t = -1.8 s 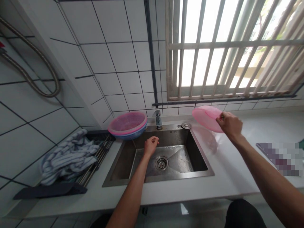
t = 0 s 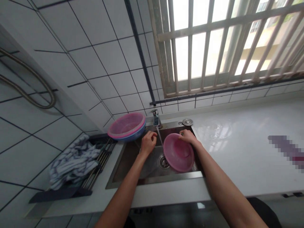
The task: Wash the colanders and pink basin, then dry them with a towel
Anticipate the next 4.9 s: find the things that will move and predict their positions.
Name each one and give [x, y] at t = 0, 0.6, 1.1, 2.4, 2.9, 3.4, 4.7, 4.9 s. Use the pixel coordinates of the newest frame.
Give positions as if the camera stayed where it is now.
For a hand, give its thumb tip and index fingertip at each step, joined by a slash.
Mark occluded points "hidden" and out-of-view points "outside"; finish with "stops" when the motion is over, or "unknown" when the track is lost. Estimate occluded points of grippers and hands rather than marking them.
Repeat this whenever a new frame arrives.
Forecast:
pink plastic basin: [179, 153] [167, 148] [169, 154] [167, 153] [167, 152] [169, 150] [171, 152] [172, 152]
left hand: [155, 136]/[158, 135] [155, 148]/[155, 143] [155, 152]/[158, 146] [155, 145]/[157, 138] [151, 133]/[148, 123] [153, 129]/[153, 121] [158, 140]/[163, 141] [158, 139]/[163, 141]
right hand: [180, 138]/[181, 139] [179, 142]/[177, 138] [178, 143]/[174, 138] [171, 139]/[171, 135] [173, 138]/[170, 135] [175, 137]/[172, 134] [168, 134]/[168, 137] [162, 140]/[162, 142]

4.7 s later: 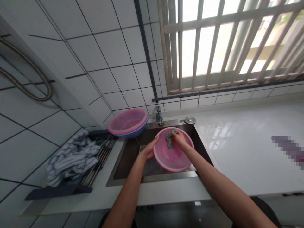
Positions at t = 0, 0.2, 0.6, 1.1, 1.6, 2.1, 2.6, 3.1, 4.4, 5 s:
pink plastic basin: [173, 149] [175, 150] [174, 146] [176, 147] [177, 148] [171, 140] [170, 139] [175, 144] [169, 140] [172, 143]
green scouring cloth: [170, 139] [166, 140] [157, 144] [162, 149] [164, 142] [164, 153] [160, 150] [160, 141] [172, 141] [158, 138]
left hand: [160, 137]/[165, 139] [160, 136]/[165, 138] [158, 134]/[164, 137] [158, 136]/[162, 136] [162, 137]/[165, 136] [155, 133]/[158, 131] [154, 133]/[157, 131] [160, 136]/[162, 134] [155, 133]/[158, 130] [156, 134]/[160, 134]
right hand: [170, 131]/[170, 134] [164, 137]/[164, 139] [161, 146]/[158, 146] [163, 146]/[159, 143] [163, 140]/[162, 138] [165, 154]/[163, 154] [160, 151]/[160, 150] [160, 139]/[159, 136] [175, 140]/[173, 140] [162, 138]/[157, 137]

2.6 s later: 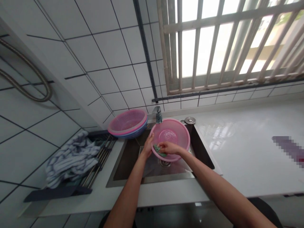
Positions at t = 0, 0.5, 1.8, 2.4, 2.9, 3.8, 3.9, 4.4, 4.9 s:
pink plastic basin: [170, 139] [175, 145] [169, 141] [172, 143] [169, 144] [165, 138] [164, 139] [165, 138] [170, 143]
green scouring cloth: [160, 151] [160, 141] [172, 142] [158, 139] [175, 146] [157, 151] [159, 154] [161, 158] [162, 158]
left hand: [154, 133]/[156, 131] [160, 136]/[162, 134] [155, 133]/[158, 131] [156, 134]/[160, 134] [156, 135]/[158, 130] [154, 133]/[155, 129] [152, 133]/[153, 129] [153, 133]/[153, 129] [156, 135]/[158, 131]
right hand: [160, 152]/[161, 150] [160, 139]/[159, 137] [175, 140]/[173, 140] [162, 139]/[157, 138] [176, 144]/[179, 144] [158, 151]/[160, 156] [161, 153]/[164, 158] [165, 155]/[168, 156] [158, 150]/[158, 151]

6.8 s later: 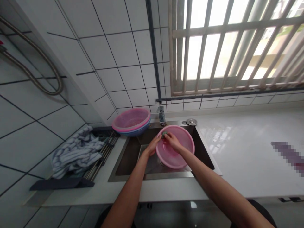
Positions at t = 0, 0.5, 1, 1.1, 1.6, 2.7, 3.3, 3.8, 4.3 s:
green scouring cloth: [164, 136] [162, 142] [160, 145] [163, 141] [162, 148] [166, 144] [169, 142] [177, 135] [172, 131]
right hand: [164, 136]/[163, 136] [161, 141]/[163, 142] [158, 143]/[160, 147] [164, 138]/[163, 140] [163, 148]/[164, 150] [171, 143]/[170, 142] [174, 146]/[174, 146] [178, 138]/[178, 138] [174, 134]/[172, 133]

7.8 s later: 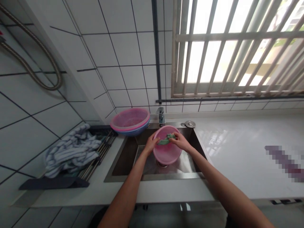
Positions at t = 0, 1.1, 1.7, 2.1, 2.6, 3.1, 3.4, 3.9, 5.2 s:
pink plastic basin: [167, 145] [161, 153] [164, 156] [162, 155] [163, 155] [166, 152] [165, 152] [166, 156] [167, 153]
green scouring cloth: [167, 139] [172, 143] [169, 143] [171, 144] [170, 142] [173, 137] [170, 143] [164, 143] [163, 144]
left hand: [160, 138]/[160, 130] [160, 139]/[161, 137] [164, 142]/[165, 141] [162, 141]/[164, 140] [162, 140]/[164, 139] [158, 140]/[161, 132] [159, 142]/[167, 137] stops
right hand: [170, 139]/[171, 139] [174, 139]/[173, 139] [171, 142]/[170, 141] [171, 142]/[171, 142] [171, 141]/[171, 142] [175, 137]/[176, 137] [171, 142]/[171, 141] [168, 143]/[167, 143] [167, 144]/[165, 144]

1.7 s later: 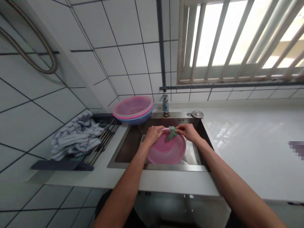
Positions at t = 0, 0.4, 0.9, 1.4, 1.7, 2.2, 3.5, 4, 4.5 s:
pink plastic basin: [166, 146] [164, 145] [165, 145] [168, 142] [168, 142] [169, 146] [169, 144] [168, 146] [165, 140]
green scouring cloth: [172, 133] [173, 134] [173, 132] [176, 127] [173, 133] [166, 133] [165, 134] [167, 138] [172, 137]
left hand: [166, 132]/[168, 131] [164, 131]/[166, 130] [164, 130]/[166, 129] [160, 129]/[164, 122] [161, 132]/[169, 127] [161, 134]/[170, 130] [161, 135]/[170, 129] [160, 135]/[169, 130] [156, 132]/[164, 125]
right hand: [174, 132]/[173, 131] [174, 132]/[174, 132] [173, 131]/[174, 132] [178, 127]/[179, 127] [173, 132]/[173, 131] [171, 133]/[170, 133] [170, 134]/[168, 134] [170, 134]/[168, 135] [173, 131]/[172, 131]

